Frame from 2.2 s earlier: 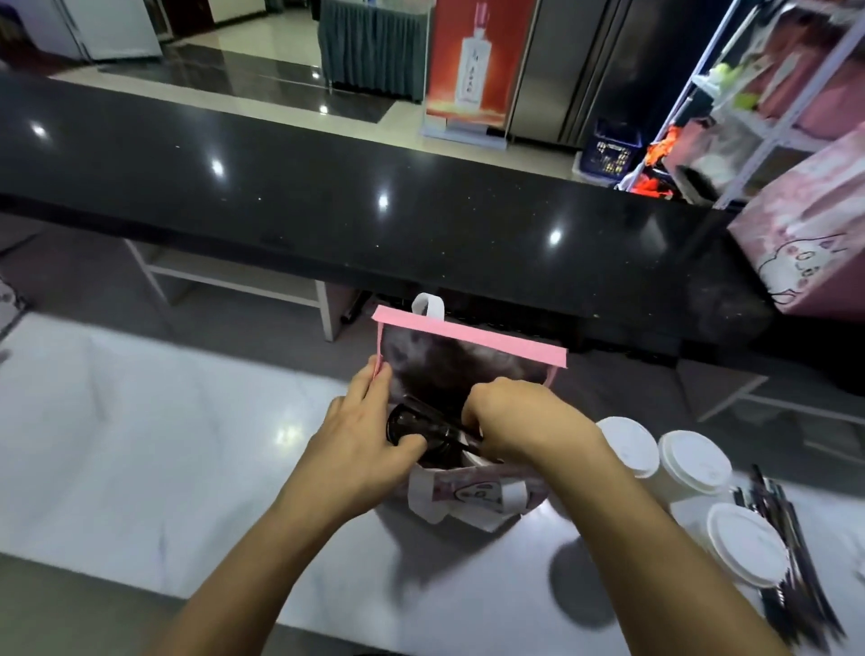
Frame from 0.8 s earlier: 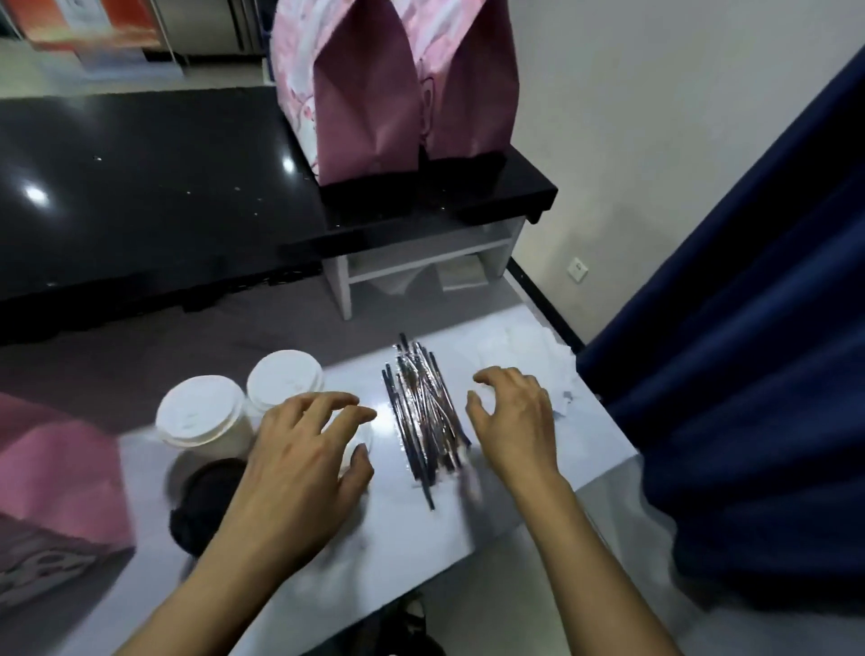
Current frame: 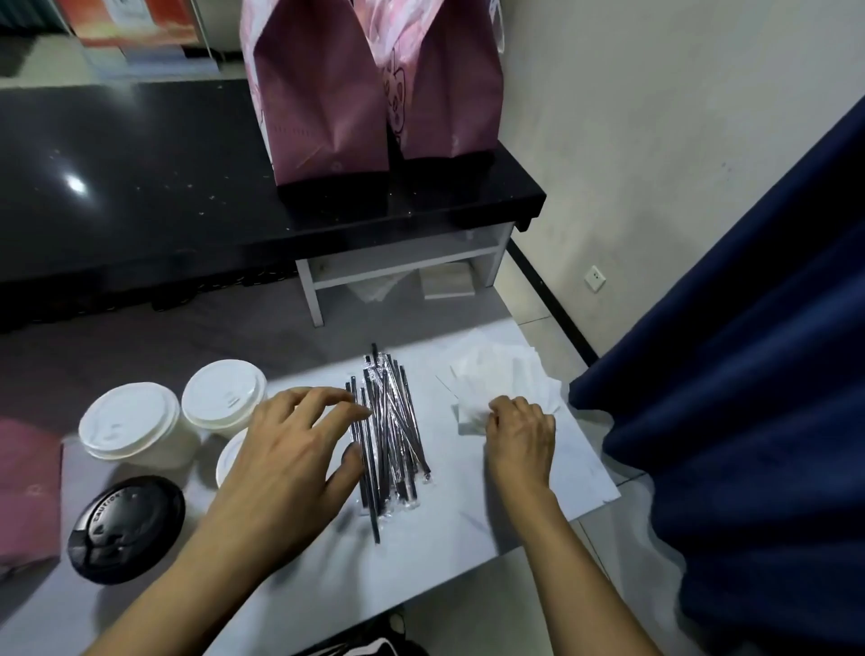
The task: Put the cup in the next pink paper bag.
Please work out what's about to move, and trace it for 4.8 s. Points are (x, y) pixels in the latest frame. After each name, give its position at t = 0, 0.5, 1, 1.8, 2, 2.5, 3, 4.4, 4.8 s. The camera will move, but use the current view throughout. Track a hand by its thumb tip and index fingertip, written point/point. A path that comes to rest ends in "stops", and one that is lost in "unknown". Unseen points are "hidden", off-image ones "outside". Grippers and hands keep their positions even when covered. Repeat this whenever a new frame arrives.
pink cat-print bag: (27, 498) (27, 498) (27, 498) (27, 498) (27, 498) outside outside outside outside
white tissue: (497, 383) (489, 380) (487, 383) (265, 321) outside outside outside hidden hidden
left hand: (351, 445)/(358, 422) (340, 448)/(350, 423) (313, 453)/(327, 427) (98, 483)/(122, 439) outside outside outside outside outside
right hand: (497, 425)/(494, 422) (494, 414)/(489, 405) (494, 414)/(486, 409) (327, 345)/(313, 319) (81, 373)/(25, 349) outside outside outside outside

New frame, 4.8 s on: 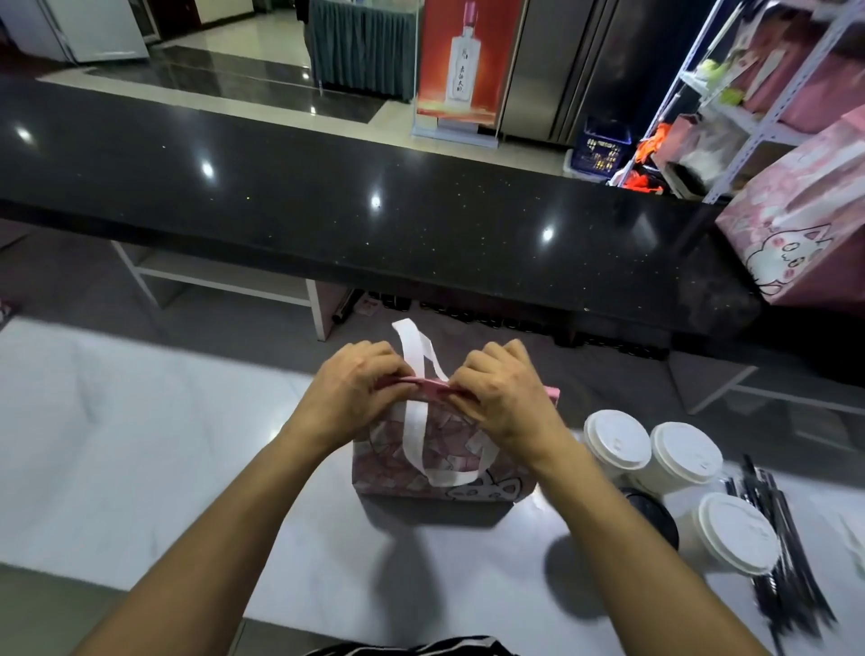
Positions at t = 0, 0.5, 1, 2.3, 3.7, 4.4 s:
pink cat-print bag: (443, 444) (446, 439) (438, 398) (732, 236) (746, 213) (746, 213)
left hand: (418, 392)/(407, 383) (372, 378)/(384, 370) (374, 319)/(370, 277) (690, 285)/(721, 228) (559, 412)/(563, 376) (16, 566)/(41, 525)
right hand: (448, 394)/(461, 388) (526, 400)/(532, 402) (535, 370)/(529, 359) (824, 279)/(843, 247) (607, 394)/(601, 356) (141, 495)/(120, 447)

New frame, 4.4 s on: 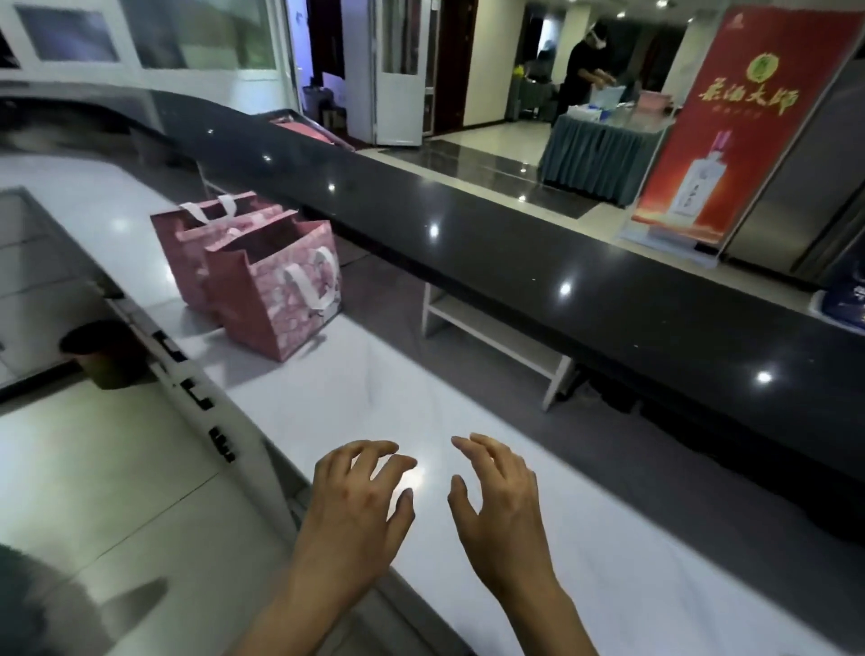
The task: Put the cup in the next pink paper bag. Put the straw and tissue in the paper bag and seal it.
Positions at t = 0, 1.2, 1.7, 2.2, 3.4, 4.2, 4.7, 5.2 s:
pink cat-print bag: (277, 287) (241, 231) (216, 246) (230, 263) (688, 581) (833, 554) (848, 547) (850, 543)
white cup with white lid: outside outside outside outside outside outside outside (712, 499)
left hand: (404, 494)/(409, 473) (249, 273)/(252, 257) (217, 279)/(220, 278) (214, 305)/(222, 271) (585, 527)/(602, 451) (679, 507)/(675, 435) (675, 510)/(681, 436) (685, 524)/(675, 440)
right hand: (457, 482)/(456, 441) (289, 235)/(294, 234) (313, 264)/(315, 273) (353, 309)/(355, 295) outside/(841, 630) outside outside (669, 537)/(687, 481)

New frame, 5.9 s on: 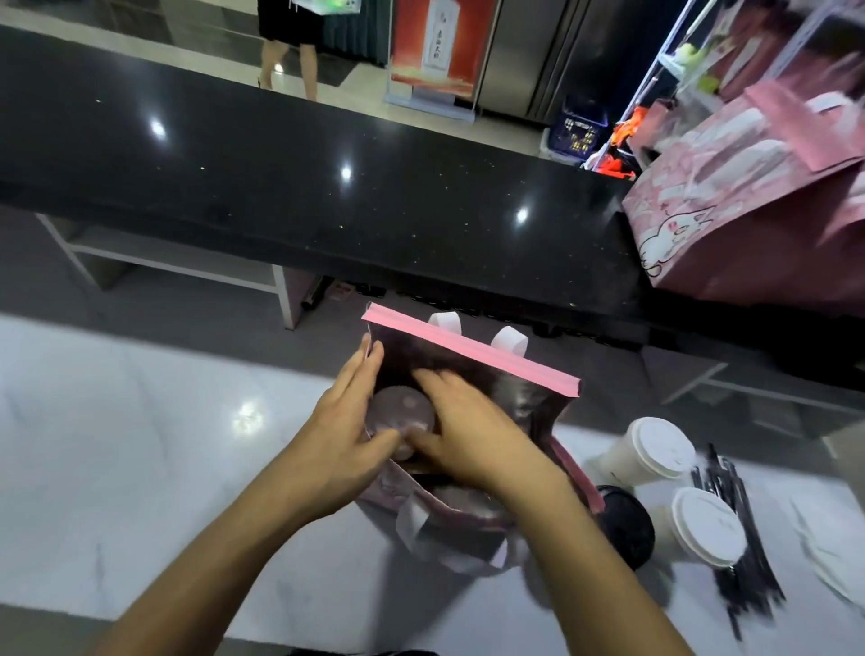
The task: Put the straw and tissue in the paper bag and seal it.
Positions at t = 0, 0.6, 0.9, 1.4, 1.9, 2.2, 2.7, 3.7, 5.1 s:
pink cat-print bag: (473, 433) (470, 436) (472, 433) (469, 436) (470, 438) (478, 436) (468, 440) (576, 460) (576, 460)
white cup with black lid: (623, 527) (592, 527) (666, 435) (460, 431) (459, 441) (471, 448) hidden hidden hidden
wrapped black straw: hidden hidden hidden hidden hidden hidden hidden (788, 534) (725, 514)
left hand: (393, 425)/(382, 332) (402, 419)/(396, 332) (404, 430)/(391, 334) (399, 440)/(388, 339) (399, 445)/(388, 339) (402, 440)/(401, 336) (413, 407)/(431, 371) (750, 583)/(747, 556) (698, 560)/(694, 536)
right hand: (402, 431)/(411, 368) (578, 536)/(601, 487) (647, 460)/(735, 392) (455, 444)/(479, 402) (464, 466)/(481, 408) (488, 441)/(491, 407) (493, 410)/(489, 384) (784, 536)/(779, 517) (726, 552)/(726, 549)

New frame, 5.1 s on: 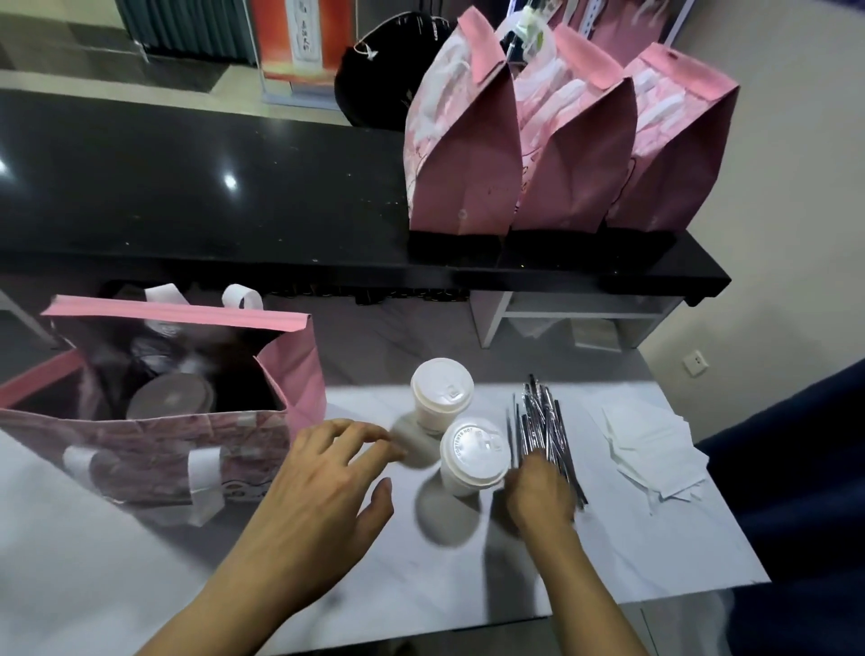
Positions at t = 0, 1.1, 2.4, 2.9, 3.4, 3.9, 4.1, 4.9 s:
pink cat-print bag: (176, 406) (195, 415) (311, 428) stops
white tissue: (655, 449) (655, 449) (637, 433) (630, 445) (629, 444) (622, 447) (637, 438) (647, 381)
left hand: (382, 483)/(396, 462) (57, 422)/(82, 357) (574, 480)/(576, 458) (598, 458)/(595, 438) (598, 461)/(596, 442) (594, 462)/(592, 442) (601, 462)/(603, 442) (569, 439)/(567, 412)
right hand: (520, 471)/(526, 468) (159, 401)/(149, 385) (642, 457)/(653, 440) (685, 458)/(680, 460) (661, 449)/(653, 435) (647, 435)/(645, 430) (672, 428)/(669, 423) (673, 400)/(662, 380)

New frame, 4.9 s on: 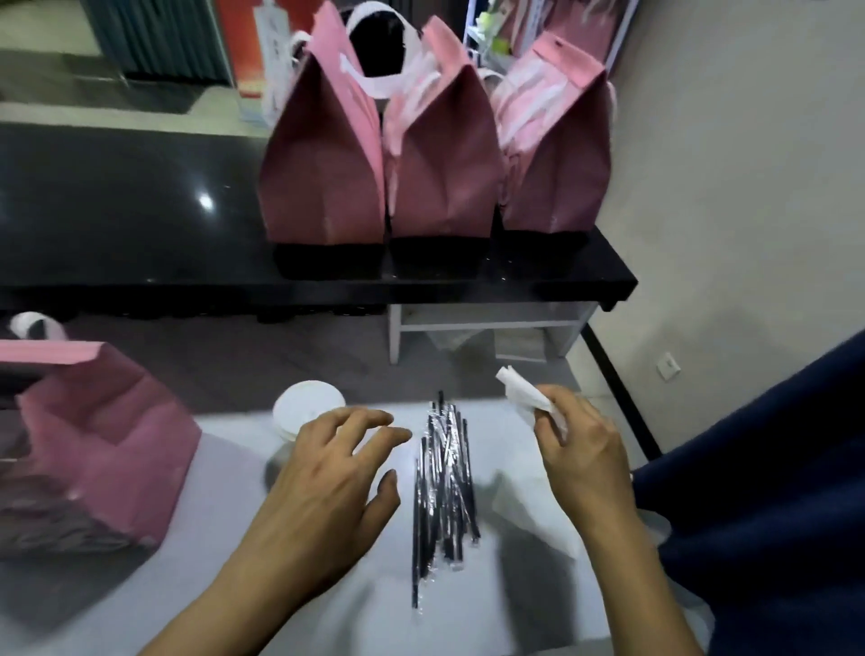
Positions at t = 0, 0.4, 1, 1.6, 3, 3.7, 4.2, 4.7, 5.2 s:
pink cat-print bag: (95, 444) (95, 444) (220, 448) (245, 451) (238, 469) (243, 452) (242, 319) (283, 241) (317, 221)
white tissue: (530, 398) (205, 327) outside outside hidden hidden hidden hidden hidden
left hand: (386, 476)/(401, 442) (69, 445)/(97, 394) outside outside outside outside outside outside (50, 216)/(58, 122)
right hand: (545, 421)/(533, 398) (255, 343)/(233, 326) outside outside/(25, 431) outside (70, 420)/(51, 416) outside outside (149, 215)/(159, 130)

